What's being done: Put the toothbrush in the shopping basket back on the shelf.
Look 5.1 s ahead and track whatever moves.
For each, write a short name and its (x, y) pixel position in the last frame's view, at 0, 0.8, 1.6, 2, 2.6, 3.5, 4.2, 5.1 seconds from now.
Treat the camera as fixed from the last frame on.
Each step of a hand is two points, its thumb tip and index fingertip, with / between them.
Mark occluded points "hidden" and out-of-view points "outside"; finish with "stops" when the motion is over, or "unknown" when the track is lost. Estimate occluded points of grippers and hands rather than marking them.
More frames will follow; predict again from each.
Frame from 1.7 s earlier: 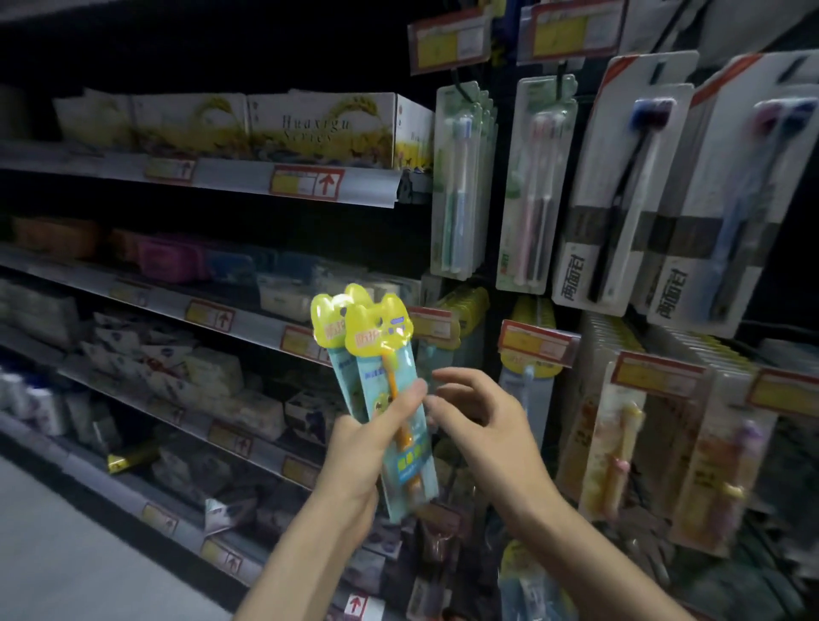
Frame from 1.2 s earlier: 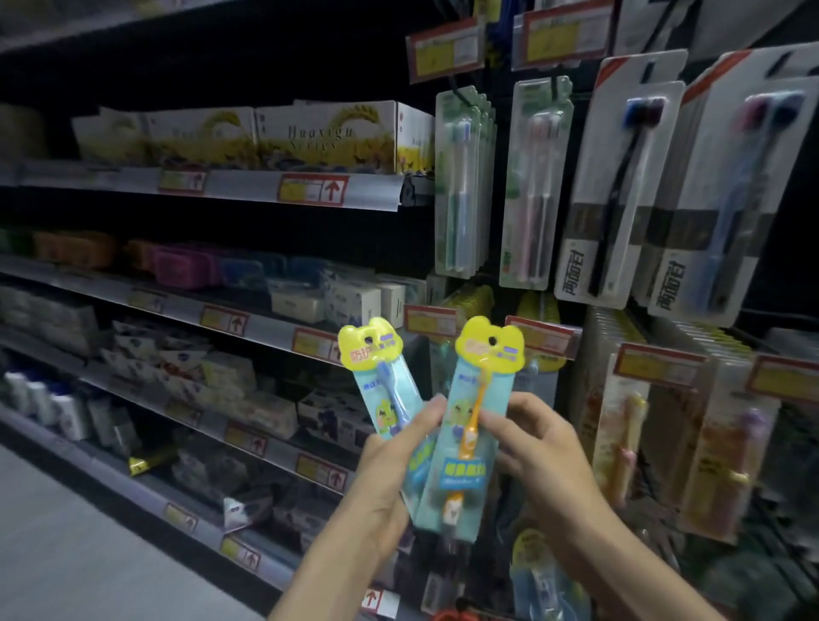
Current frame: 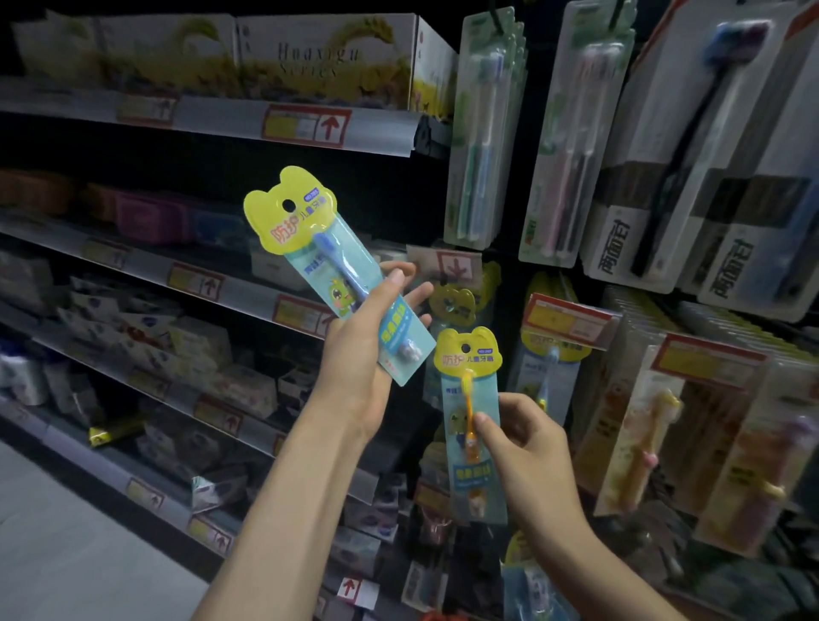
orange toothbrush in blue and yellow pack: (471, 426) (449, 373) (445, 354) (445, 354) (445, 354) (445, 354) hidden hidden
blue toothbrush in blue and yellow pack: (343, 277) (351, 271) (357, 276) (369, 303) (441, 450) (486, 463) (448, 384) (430, 355)
red and yellow price tag: (444, 266) (444, 263) (444, 269) (443, 289) (442, 296) (442, 296) (445, 264) (442, 285)
left hand: (405, 280)/(406, 272) (407, 276)/(411, 270) (410, 282)/(416, 278) (402, 290)/(420, 293) (457, 385)/(501, 456) (409, 321)/(417, 315) (393, 274)/(417, 256) (404, 308)/(425, 289)
right hand: (480, 411)/(472, 406) (461, 353)/(456, 349) (455, 370)/(473, 352) (480, 385)/(477, 357) (488, 414)/(470, 408) (494, 453)/(493, 448) (454, 365)/(451, 366) (474, 398)/(478, 374)

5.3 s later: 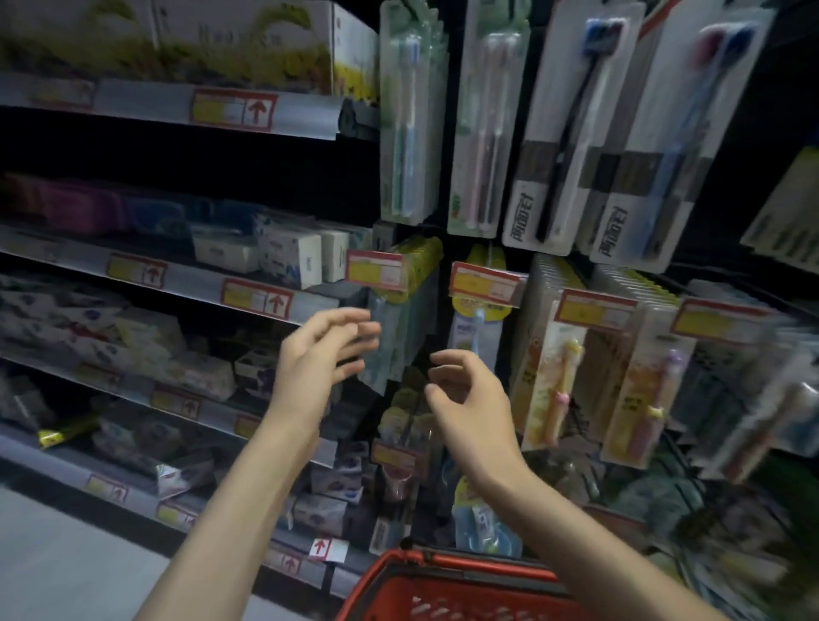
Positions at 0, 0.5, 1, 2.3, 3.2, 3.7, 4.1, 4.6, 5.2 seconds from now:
left hand: (347, 326)/(367, 317) (517, 455)/(508, 423) (798, 516)/(792, 470) (728, 332)/(752, 324) (757, 339)/(771, 323) (771, 349)/(773, 329) (780, 367)/(795, 345) (779, 371)/(798, 344) outside/(798, 368)
right hand: (433, 382)/(430, 357) (601, 466)/(606, 415) outside (818, 350)/(804, 331) (809, 365)/(811, 346) outside outside outside outside

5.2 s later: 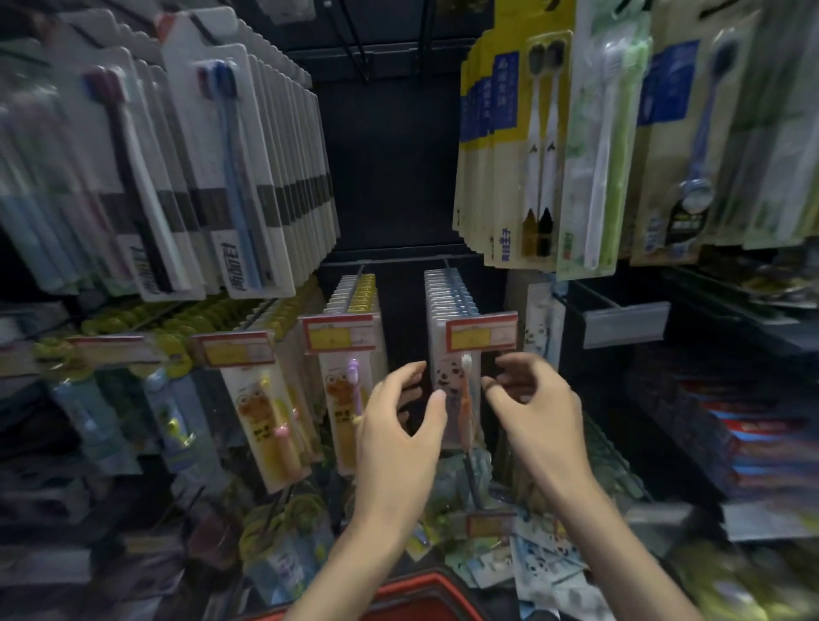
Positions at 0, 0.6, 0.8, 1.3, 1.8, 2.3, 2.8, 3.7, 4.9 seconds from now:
left hand: (439, 386)/(425, 354) (325, 411)/(306, 369) (320, 399)/(297, 358) (326, 376)/(317, 343) (327, 358)/(313, 338) (336, 366)/(318, 351) (343, 387)/(328, 366) (346, 413)/(320, 381) (256, 447)/(243, 417)
right hand: (488, 376)/(497, 362) (385, 398)/(389, 372) (370, 397)/(379, 353) (371, 394)/(364, 356) (363, 360)/(356, 343) (361, 360)/(359, 349) (366, 400)/(366, 384) (369, 414)/(370, 384) (280, 470)/(300, 410)

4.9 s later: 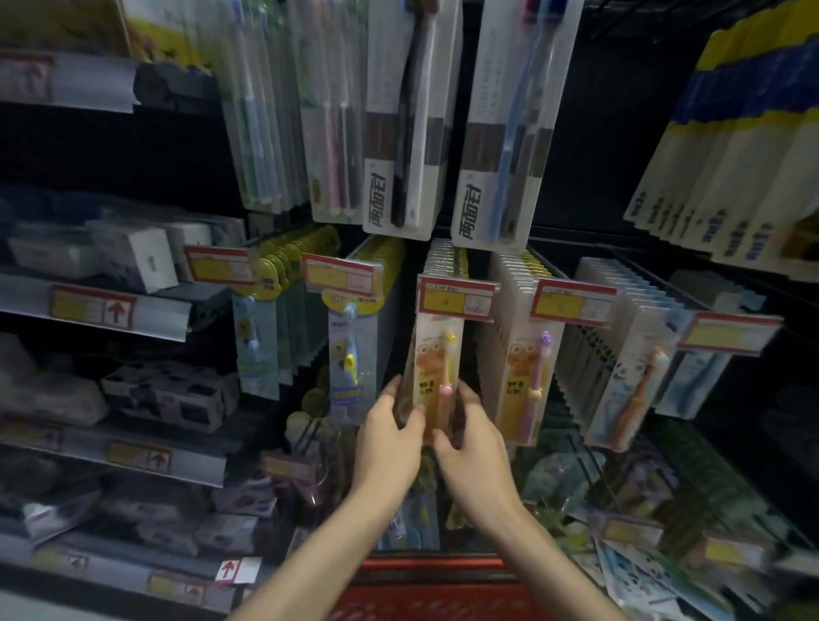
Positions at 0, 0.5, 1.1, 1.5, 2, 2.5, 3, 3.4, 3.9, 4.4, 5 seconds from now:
yellow toothbrush in white cartoon pack: (435, 365) (431, 361) (432, 417) (435, 420) (443, 422) (457, 423) (454, 425) (456, 421) (446, 392) (442, 379) (437, 367)
left hand: (419, 400)/(400, 368) (411, 398)/(399, 375) (414, 409)/(416, 399) (413, 389)/(425, 390) (410, 345)/(402, 330) (416, 334)/(417, 335) (408, 337)/(420, 323) (410, 337)/(420, 323) (404, 355)/(411, 333) (423, 377)/(426, 357) (424, 384)/(424, 372)
right hand: (439, 427)/(460, 372) (441, 420)/(441, 383) (449, 415)/(454, 385) (453, 418)/(451, 414) (459, 423)/(456, 420) (472, 424)/(470, 428) (464, 426)/(465, 416) (470, 414)/(467, 405) (465, 372)/(459, 349) (461, 365)/(461, 358) (456, 382)/(457, 374)

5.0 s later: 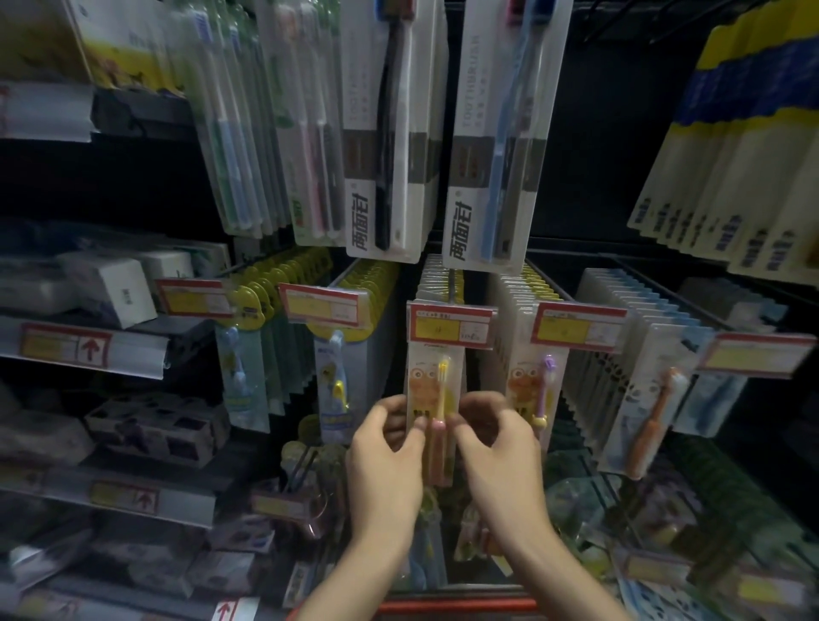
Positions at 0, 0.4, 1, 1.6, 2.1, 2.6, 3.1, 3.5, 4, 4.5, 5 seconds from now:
yellow toothbrush in white cartoon pack: (434, 397) (434, 388) (436, 392) (437, 391) (434, 394) (431, 387) (433, 385) (434, 384) (433, 386) (434, 390) (433, 518)
left hand: (421, 415)/(420, 402) (419, 407)/(415, 392) (415, 420)/(408, 397) (418, 423)/(417, 394) (412, 442)/(413, 413) (445, 413)/(391, 381) (451, 423)/(417, 391) (452, 426)/(421, 398) (454, 423)/(426, 398) (460, 433)/(436, 410) (437, 444)/(398, 404)
right hand: (455, 411)/(455, 403) (458, 408)/(455, 396) (453, 425)/(465, 394) (460, 450)/(459, 398) (465, 458)/(464, 409) (407, 462)/(479, 393) (424, 451)/(432, 411) (420, 444)/(432, 413) (414, 444)/(466, 392) (420, 448)/(466, 391) (445, 458)/(464, 413)

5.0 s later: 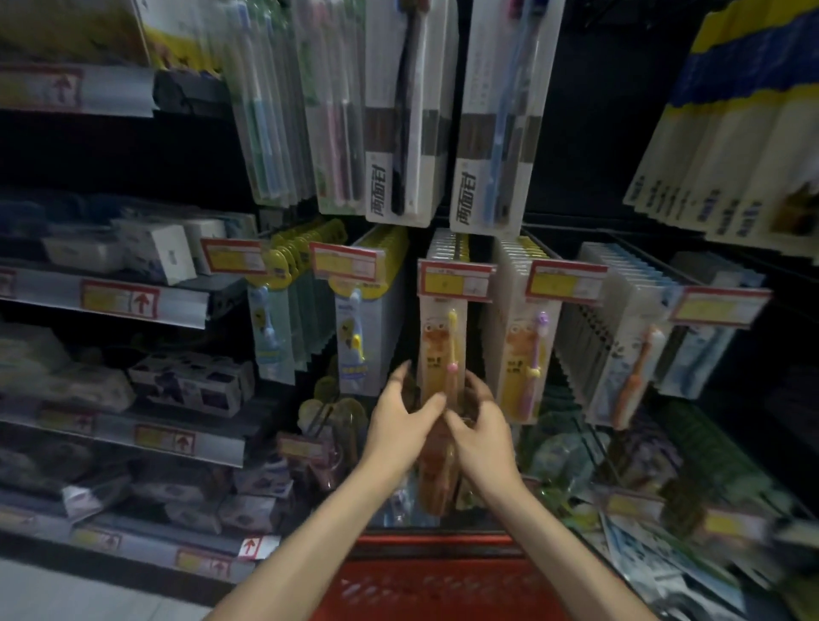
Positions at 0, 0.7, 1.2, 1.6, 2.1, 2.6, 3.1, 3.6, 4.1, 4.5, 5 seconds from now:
yellow toothbrush in white cartoon pack: (438, 455) (442, 469) (439, 396) (436, 355) (431, 346) (430, 347) (438, 359) (450, 353) (441, 350) stops
red and yellow price tag: (457, 279) (457, 279) (457, 279) (457, 279) (457, 279) (457, 279) (457, 279) (460, 281) (460, 250) (461, 252) (459, 281)
left hand: (442, 392)/(408, 360) (440, 437)/(440, 435) (412, 352)/(418, 351) (416, 344)/(417, 324) (412, 339)/(414, 317) (411, 336)/(412, 309) (422, 347)/(423, 322) (422, 296)/(427, 290) (422, 260)/(438, 247) (413, 261)/(428, 248) (408, 311)/(419, 292)
right hand: (449, 406)/(467, 369) (453, 403)/(470, 391) (439, 403)/(444, 391) (443, 357)/(443, 348) (439, 350)/(438, 338) (435, 346)/(436, 338) (439, 359)/(447, 358) (455, 352)/(456, 359) (431, 363)/(462, 371) (416, 381)/(458, 371) (434, 395)/(472, 364)

